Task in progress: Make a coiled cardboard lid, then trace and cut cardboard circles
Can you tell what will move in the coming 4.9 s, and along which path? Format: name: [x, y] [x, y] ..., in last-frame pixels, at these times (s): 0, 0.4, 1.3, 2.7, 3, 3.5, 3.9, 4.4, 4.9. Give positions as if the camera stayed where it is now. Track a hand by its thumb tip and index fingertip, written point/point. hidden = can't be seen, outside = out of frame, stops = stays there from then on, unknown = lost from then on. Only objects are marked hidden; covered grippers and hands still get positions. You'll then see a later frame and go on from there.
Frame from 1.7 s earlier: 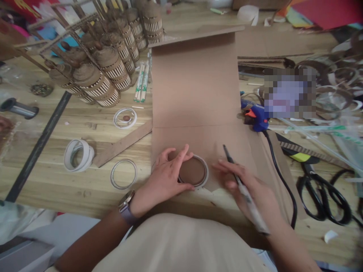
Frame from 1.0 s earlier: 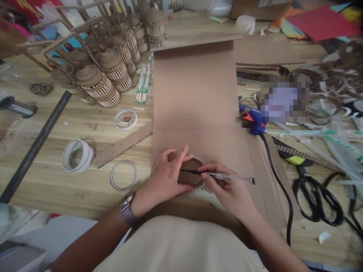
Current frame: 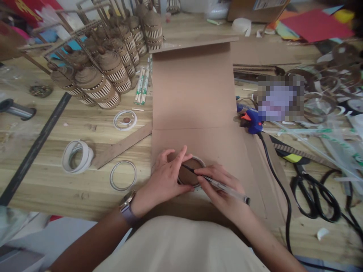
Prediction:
black and clear pen: [217, 184] [214, 187] [216, 178] [221, 166] [215, 166] [213, 163] [206, 158] [219, 148] [211, 156]
right hand: [200, 176]/[195, 175] [199, 180]/[193, 180] [201, 175]/[195, 174] [204, 168]/[212, 185] [201, 169]/[203, 180] [200, 167]/[207, 178] [198, 164]/[202, 172] [205, 154]/[209, 163] [198, 161]/[204, 169]

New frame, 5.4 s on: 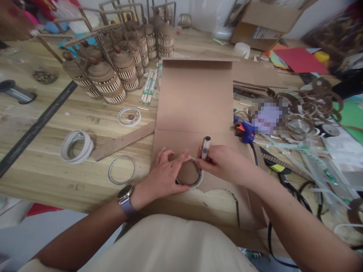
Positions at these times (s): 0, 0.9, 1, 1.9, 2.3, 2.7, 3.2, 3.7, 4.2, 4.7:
black and clear pen: [204, 153] [218, 165] [215, 171] [217, 194] [211, 180] [219, 194] [210, 178] [224, 197] [216, 177] [240, 174]
right hand: [197, 160]/[201, 166] [204, 163]/[201, 166] [202, 169]/[199, 170] [205, 181]/[200, 183] [197, 176]/[194, 179] [207, 180]/[203, 182] [198, 175]/[195, 177] [213, 182]/[209, 186] [205, 171]/[202, 173] [215, 171]/[214, 180]

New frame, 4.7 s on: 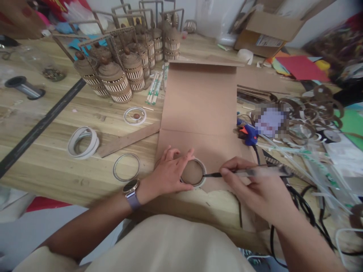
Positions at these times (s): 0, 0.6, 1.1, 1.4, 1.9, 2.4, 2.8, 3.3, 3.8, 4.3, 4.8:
black and clear pen: [245, 173] [216, 174] [212, 186] [215, 174] [217, 169] [202, 149] [223, 162] [212, 168] [252, 200] [205, 147] [205, 147]
left hand: [193, 189]/[196, 149] [193, 188]/[194, 149] [193, 188]/[194, 148] [193, 188]/[194, 149] [191, 188]/[194, 148] [192, 188]/[194, 149] [192, 190]/[195, 148] [192, 189]/[194, 148] [192, 188]/[195, 150] [184, 182]/[192, 157] [181, 181]/[192, 158]
right hand: [221, 169]/[219, 179] [203, 169]/[199, 170] [200, 179]/[197, 182] [206, 170]/[202, 175] [205, 169]/[206, 177] [198, 158]/[203, 165] [208, 164]/[204, 168] [202, 169]/[197, 169] [225, 183]/[217, 185] [242, 129]/[234, 122] [271, 115]/[281, 115]

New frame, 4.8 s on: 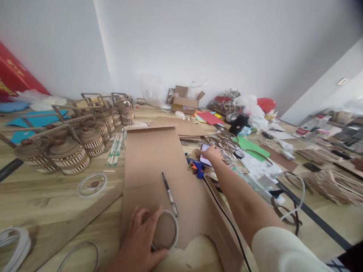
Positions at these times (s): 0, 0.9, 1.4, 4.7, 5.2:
thin white tape ring: [164, 230] [163, 233] [163, 231] [104, 215] [104, 215]
large brown cardboard sheet: [162, 181] [162, 181] [162, 181] [165, 161] [174, 156]
black scissors: [247, 211] [247, 211] [247, 211] hidden [230, 271]
left hand: [156, 250]/[162, 210] [170, 253]/[168, 214] [167, 256]/[162, 239] [132, 203]/[129, 194] [151, 197]/[147, 195]
right hand: [206, 151]/[211, 149] [200, 148]/[204, 147] [169, 195]/[172, 199] unknown

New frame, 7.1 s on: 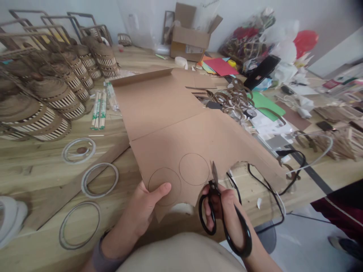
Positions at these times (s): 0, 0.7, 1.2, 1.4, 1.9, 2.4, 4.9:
large brown cardboard sheet: [178, 124] [174, 123] [173, 122] [173, 122] [170, 122] [168, 120] [200, 124]
black scissors: [216, 190] [215, 187] [214, 184] [214, 184] [212, 180] [211, 178] [233, 236]
left hand: [172, 180]/[166, 166] [171, 180]/[165, 165] [169, 180]/[164, 165] [169, 180]/[164, 165] [169, 179]/[163, 165] [166, 178]/[163, 166] [190, 183]/[187, 162]
right hand: [226, 187]/[202, 194] [222, 181]/[202, 190] [216, 178]/[203, 191] [218, 178]/[202, 189] [218, 174]/[199, 186] [214, 173]/[200, 185] [258, 260]/[221, 246]

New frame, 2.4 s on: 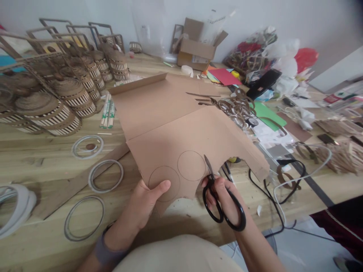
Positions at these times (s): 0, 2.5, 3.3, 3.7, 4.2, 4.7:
large brown cardboard sheet: [175, 123] [206, 128] [200, 129] [200, 130] [202, 132] [202, 133]
black scissors: [213, 180] [233, 238] [221, 221] [221, 220] stops
left hand: [171, 177]/[167, 166] [194, 183]/[191, 164] [192, 182]/[188, 168] [192, 181]/[188, 167] [197, 187]/[194, 179] [196, 187]/[194, 179]
right hand: [217, 175]/[202, 187] [257, 261]/[221, 250] [230, 230]/[208, 232] [227, 231]/[215, 239] [227, 224]/[213, 235] [225, 222]/[206, 232]

